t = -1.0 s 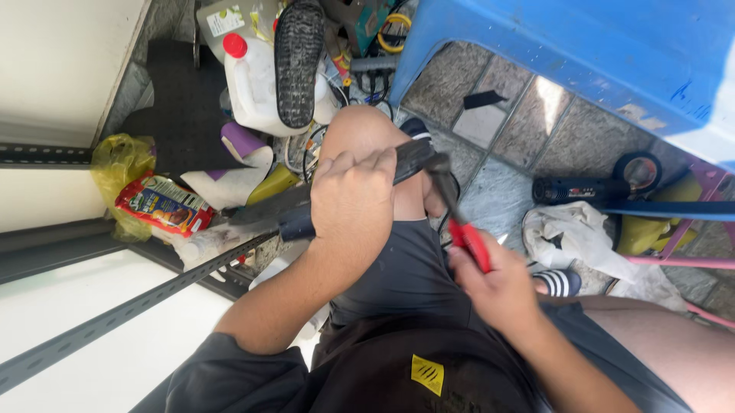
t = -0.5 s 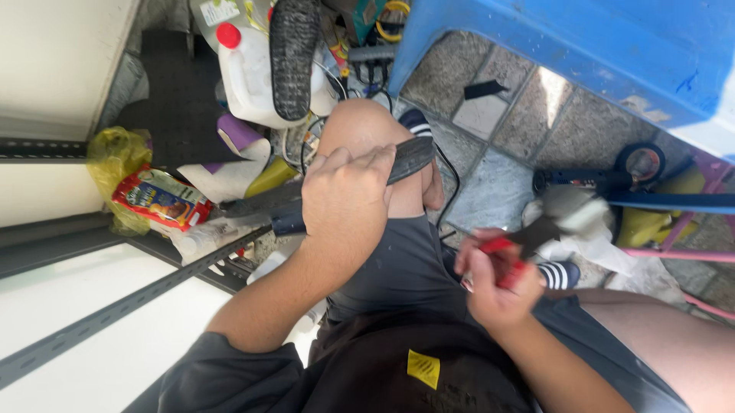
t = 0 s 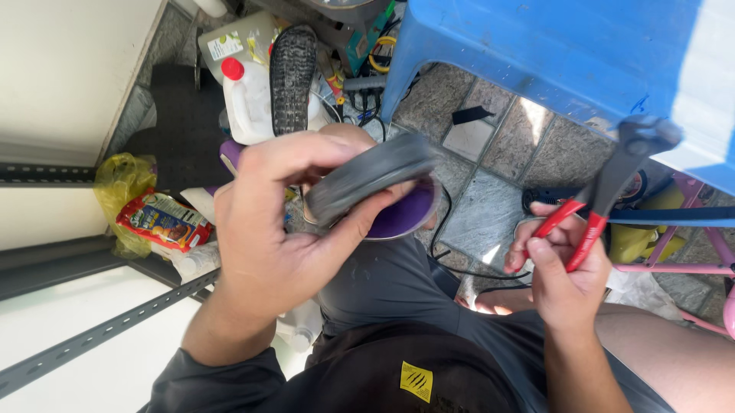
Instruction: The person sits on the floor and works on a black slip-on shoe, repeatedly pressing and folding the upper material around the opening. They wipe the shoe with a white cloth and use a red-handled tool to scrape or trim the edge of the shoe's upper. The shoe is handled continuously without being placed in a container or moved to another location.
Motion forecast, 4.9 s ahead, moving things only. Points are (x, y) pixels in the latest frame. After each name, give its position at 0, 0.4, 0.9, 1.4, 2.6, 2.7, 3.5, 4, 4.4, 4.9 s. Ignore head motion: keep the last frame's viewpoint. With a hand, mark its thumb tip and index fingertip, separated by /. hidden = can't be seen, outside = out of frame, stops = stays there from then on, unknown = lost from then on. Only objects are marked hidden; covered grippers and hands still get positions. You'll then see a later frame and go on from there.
black slide sandal with purple lining: (373, 189) (447, 135) (439, 156) (422, 168) (417, 194) (416, 195) (415, 181) (420, 185) (368, 185) (342, 210)
red-handled end-cutting pliers: (599, 201) (475, 216) (436, 218) (568, 240) (484, 241) (537, 243) (560, 272) (479, 245) (519, 211) (457, 131)
left hand: (374, 198)/(343, 154) (404, 174)/(391, 141) (394, 186)/(389, 159) (361, 203)/(361, 183) (377, 228)/(381, 193) (378, 229)/(382, 193) (379, 209)/(384, 183) (384, 206)/(389, 189) (334, 223)/(338, 190) (316, 244)/(345, 162)
right hand: (535, 243)/(539, 211) (467, 254)/(463, 237) (442, 247)/(440, 233) (502, 260)/(505, 242) (485, 271)/(486, 261) (502, 274)/(501, 260) (475, 259)/(473, 252) (477, 264)/(474, 259) (483, 246)/(487, 234) (409, 186)/(419, 163)

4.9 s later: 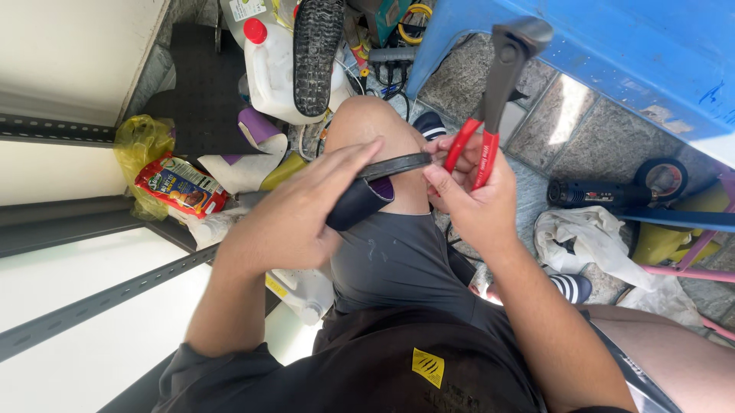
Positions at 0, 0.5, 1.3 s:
black slide sandal with purple lining: (365, 189) (377, 169) (406, 240)
red-handled end-cutting pliers: (490, 115) (492, 189) (490, 244)
left hand: (337, 222)/(374, 137) (386, 173)/(376, 144) (415, 201)/(435, 175)
right hand: (434, 171)/(448, 147) (475, 234)/(467, 204) (472, 263)/(476, 239)

